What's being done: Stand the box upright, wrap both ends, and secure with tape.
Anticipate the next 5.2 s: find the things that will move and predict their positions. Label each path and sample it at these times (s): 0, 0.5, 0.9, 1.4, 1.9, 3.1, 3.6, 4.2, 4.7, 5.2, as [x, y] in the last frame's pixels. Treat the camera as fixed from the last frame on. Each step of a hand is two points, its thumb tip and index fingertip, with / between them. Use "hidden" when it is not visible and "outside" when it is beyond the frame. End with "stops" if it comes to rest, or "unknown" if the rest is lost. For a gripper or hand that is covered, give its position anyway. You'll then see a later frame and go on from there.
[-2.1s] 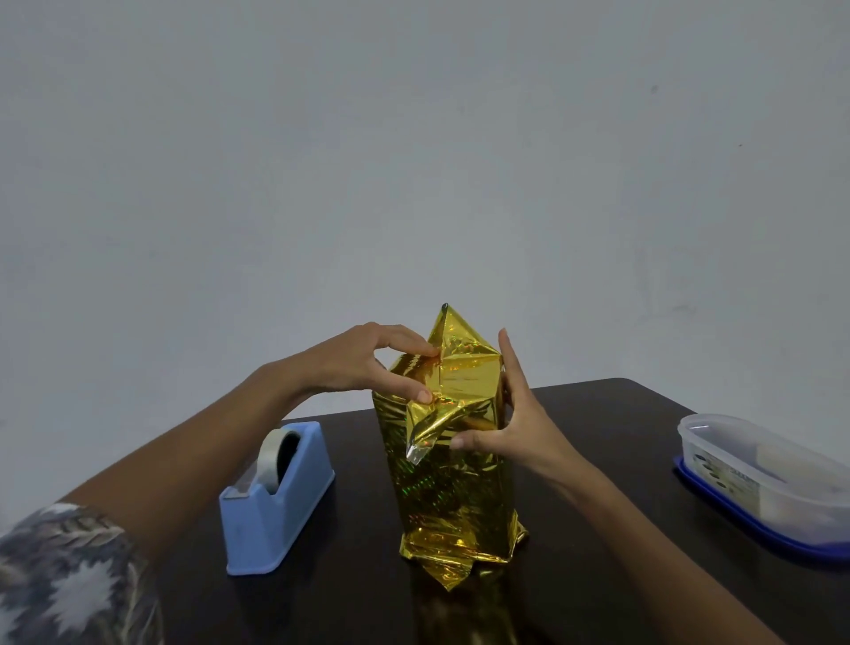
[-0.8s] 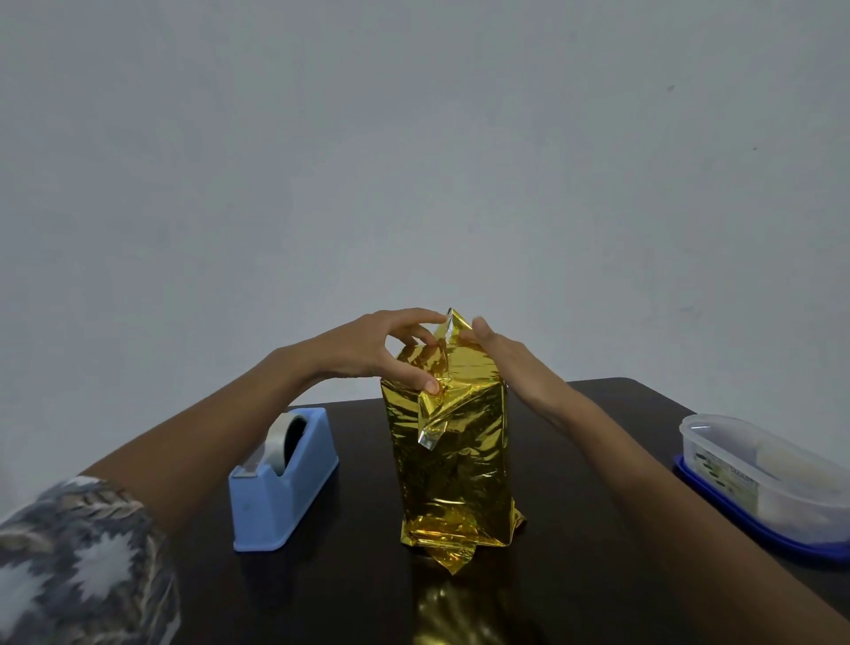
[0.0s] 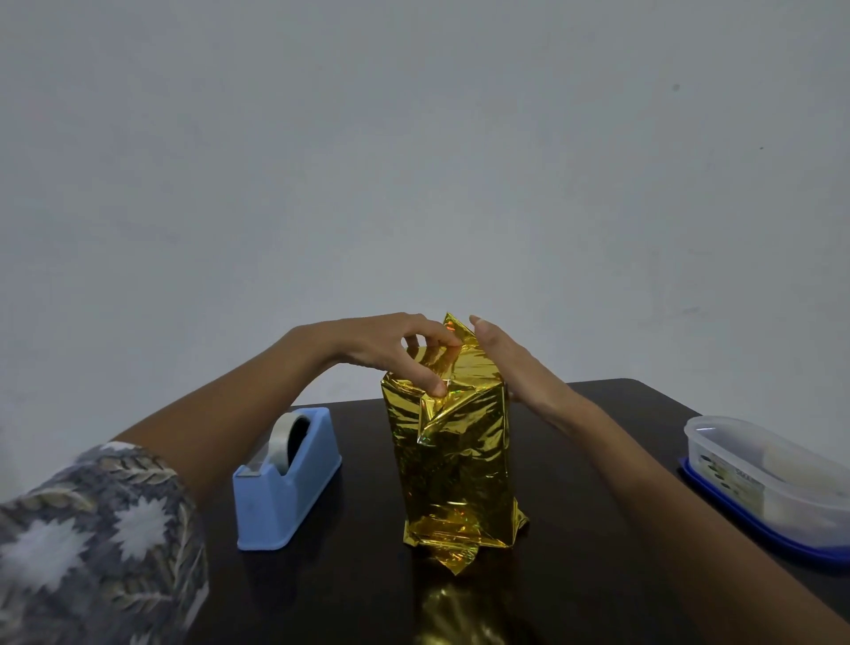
piece of clear tape: hidden hidden hidden hidden hidden hidden [267, 427] [256, 449] [259, 467] [259, 478]
left hand: [442, 385]/[462, 347] [447, 386]/[465, 347] [447, 380]/[459, 349] [426, 377]/[445, 338] [430, 387]/[447, 348] [270, 461]/[255, 480] [268, 434]/[275, 439] [250, 454]/[249, 458] [262, 470]/[260, 484] [266, 479]/[256, 500]
right hand: [479, 318]/[465, 308] [442, 369]/[442, 338] [444, 365]/[439, 344] [438, 371]/[440, 340] [436, 370]/[429, 348] [440, 379]/[445, 342] [444, 373]/[448, 339] stops

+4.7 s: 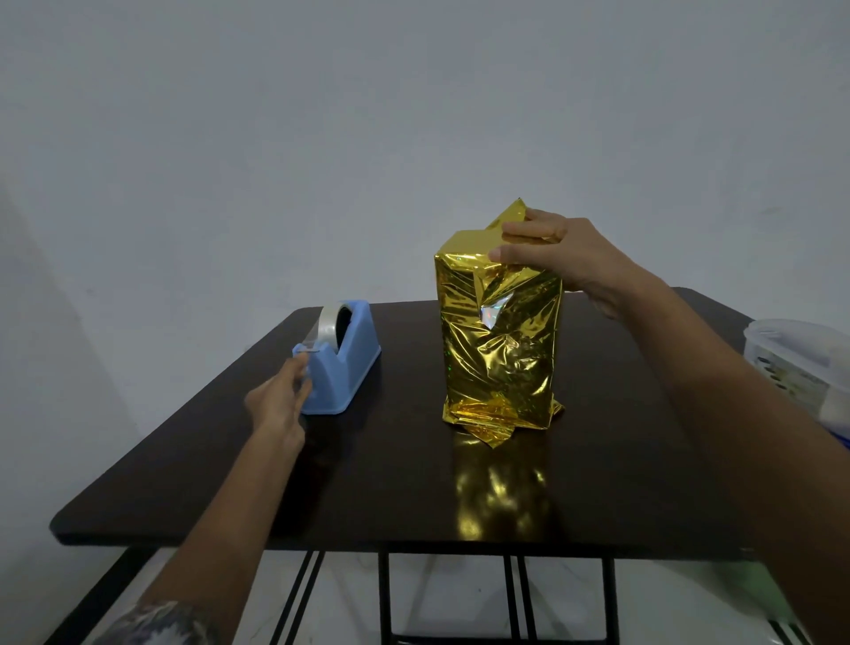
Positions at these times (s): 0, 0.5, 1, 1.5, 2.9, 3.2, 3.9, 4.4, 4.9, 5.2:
piece of clear tape: [307, 350] [308, 361] [321, 333] [487, 217] [504, 239] hidden hidden hidden hidden hidden
left hand: [310, 352]/[309, 365] [314, 361]/[306, 380] [330, 333]/[333, 336] [493, 216]/[498, 220] [505, 241]/[510, 228] [504, 243]/[484, 200] [544, 221]/[505, 254] [524, 178]/[504, 240] [492, 319]/[502, 215] [499, 223]/[507, 210]
right hand: [491, 253]/[497, 223] [487, 252]/[494, 223] [487, 255]/[494, 223] [488, 261]/[489, 222] [477, 259]/[491, 197] [487, 256]/[515, 178] [489, 252]/[546, 161] [504, 222]/[576, 152] [505, 313]/[566, 224] [494, 320]/[563, 224]

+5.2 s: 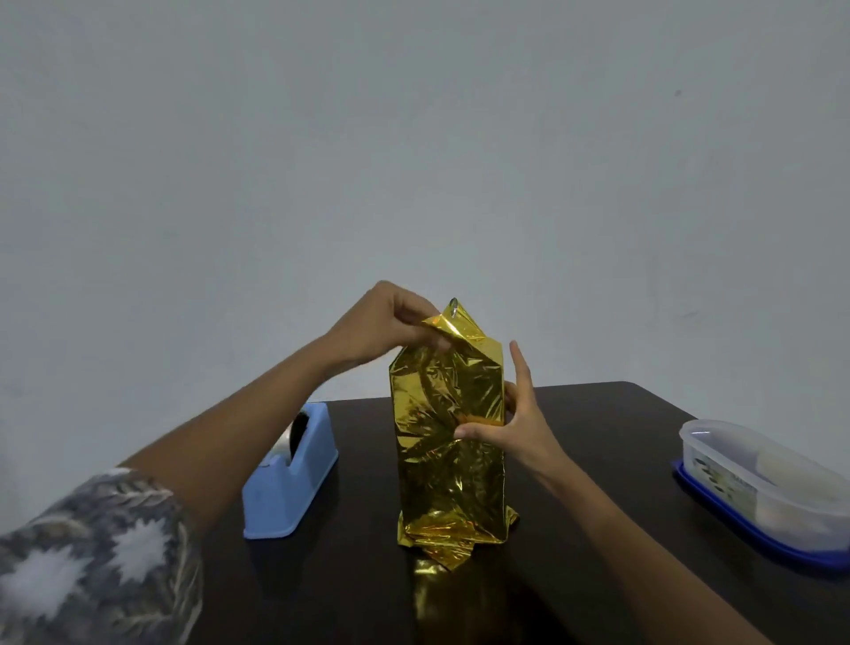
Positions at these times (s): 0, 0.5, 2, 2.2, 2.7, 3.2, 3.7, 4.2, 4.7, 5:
left hand: [445, 342]/[452, 329] [442, 345]/[447, 333] [454, 322]/[466, 314] [450, 324]/[456, 322] [430, 319]/[437, 308] [442, 320]/[448, 319] [439, 317]/[442, 322] [448, 334]/[446, 340] [445, 330]/[442, 332] [448, 337]/[445, 341]
right hand: [444, 432]/[505, 337] [447, 433]/[501, 336] [458, 330]/[456, 315] [449, 328]/[450, 319] [450, 321]/[448, 329] [459, 314]/[460, 310] [457, 386]/[508, 313] [462, 385]/[504, 310] [471, 343]/[495, 322] [475, 346]/[498, 322]

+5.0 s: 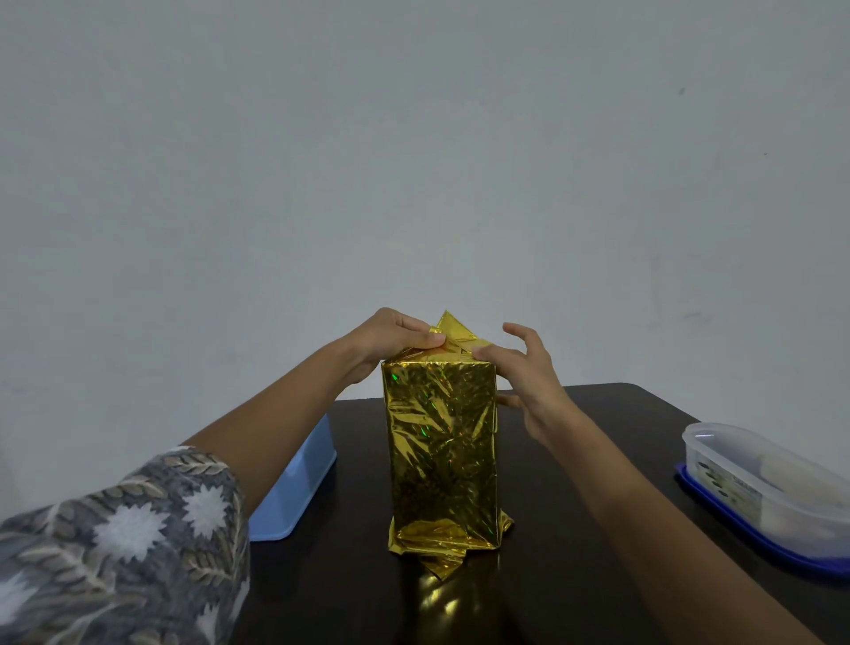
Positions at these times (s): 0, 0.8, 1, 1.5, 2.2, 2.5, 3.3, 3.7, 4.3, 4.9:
piece of clear tape: hidden hidden hidden hidden hidden hidden [249, 454] [250, 465] [256, 501] [438, 328]
left hand: [445, 339]/[443, 343] [454, 346]/[421, 353] [453, 345]/[425, 356] [441, 341]/[426, 364] [269, 459]/[254, 464] [276, 446]/[262, 447] [246, 459]/[243, 461] [255, 465]/[251, 483] [269, 502]/[256, 525] [456, 327]/[434, 339]
right hand: [473, 348]/[497, 324] [470, 342]/[490, 335] [467, 318]/[459, 342] [434, 349]/[450, 357] [434, 351]/[448, 358] [432, 349]/[448, 358] [432, 353]/[449, 359] [433, 351]/[449, 356] [434, 356]/[445, 368] [434, 349]/[473, 342]

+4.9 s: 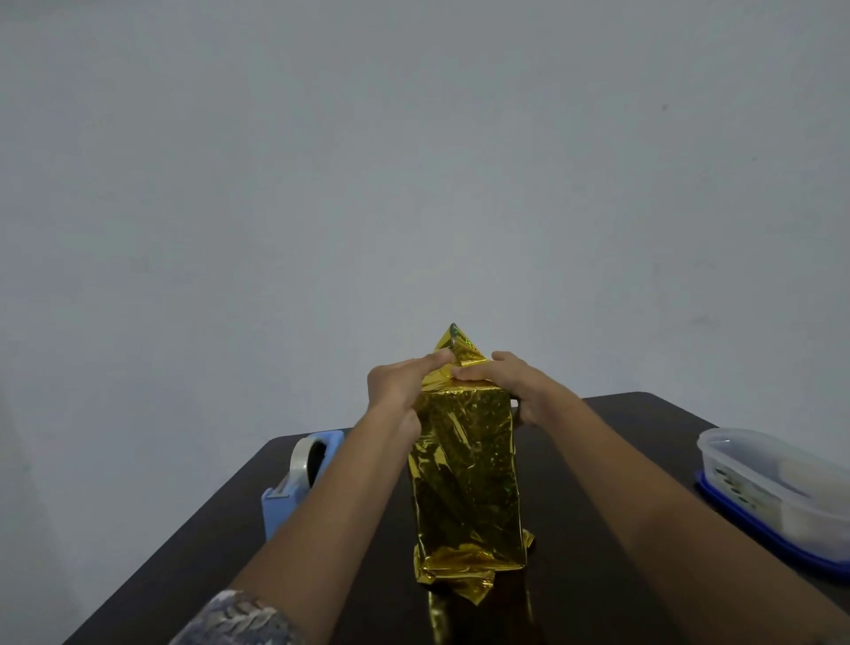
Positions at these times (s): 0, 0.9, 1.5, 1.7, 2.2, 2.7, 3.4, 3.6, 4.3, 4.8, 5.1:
piece of clear tape: [446, 352] [444, 369] [439, 371] hidden hidden hidden hidden hidden hidden hidden hidden
piece of clear tape: hidden hidden hidden hidden hidden hidden hidden hidden [279, 494] [270, 495] [416, 333]
left hand: [464, 351]/[444, 362] [446, 369]/[443, 359] [453, 369]/[414, 380] [442, 361]/[417, 378] [451, 351]/[434, 374] [416, 353]/[421, 380] [286, 467]/[277, 487] [294, 482]/[280, 494] [281, 495]/[280, 510] [276, 494]/[274, 498] [421, 336]/[421, 332]
right hand: [445, 372]/[482, 362] [445, 371]/[485, 355] [445, 373]/[488, 351] [448, 373]/[492, 353] [449, 373]/[495, 354] [464, 345]/[458, 373] [283, 505]/[300, 483] [282, 503]/[300, 485] [287, 507]/[297, 488] [331, 408]/[319, 374] [461, 391]/[511, 320]

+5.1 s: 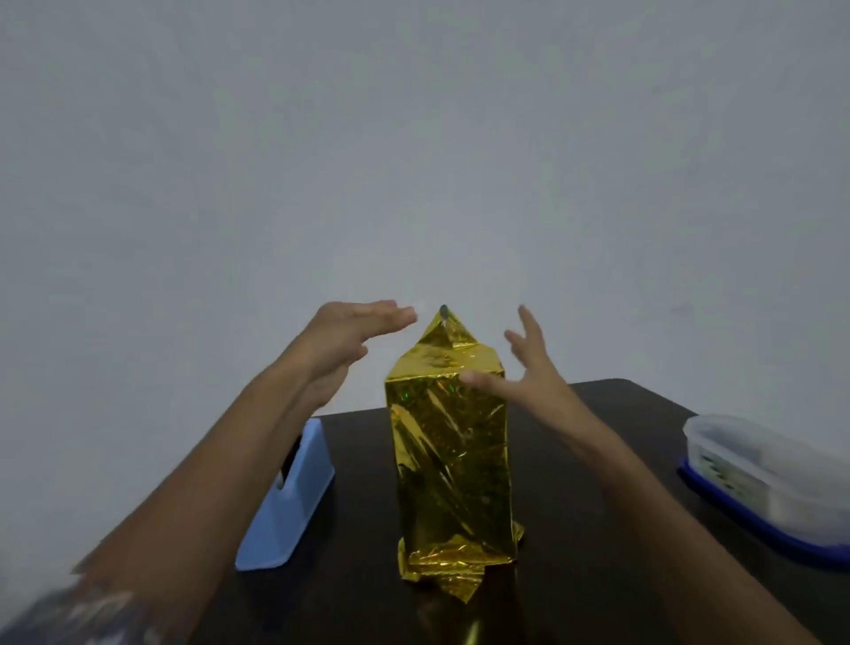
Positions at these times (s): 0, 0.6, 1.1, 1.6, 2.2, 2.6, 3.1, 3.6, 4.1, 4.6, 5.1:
box wrapped in gold foil: [452, 461] [455, 460] [457, 460] [456, 460] [451, 458] [462, 462] [468, 470] [460, 463] stops
piece of clear tape: [410, 314] [464, 340] [466, 344] [469, 344] hidden hidden hidden hidden hidden hidden hidden
left hand: [418, 317]/[414, 313] [472, 340]/[458, 347] [474, 341]/[458, 345] [479, 347]/[468, 347] [477, 345]/[400, 309] [394, 334]/[405, 342] [469, 422]/[419, 359] [463, 371]/[447, 356] [441, 339]/[446, 323] [451, 331]/[450, 328] [459, 356]/[436, 360]
right hand: [460, 378]/[509, 302] [451, 397]/[501, 327] [453, 398]/[500, 327] [451, 399]/[500, 326] [450, 400]/[501, 321] [462, 394]/[502, 322] [489, 389]/[477, 398] [461, 415]/[474, 365] [466, 415]/[472, 362] [465, 423]/[471, 358] [482, 358]/[472, 346]

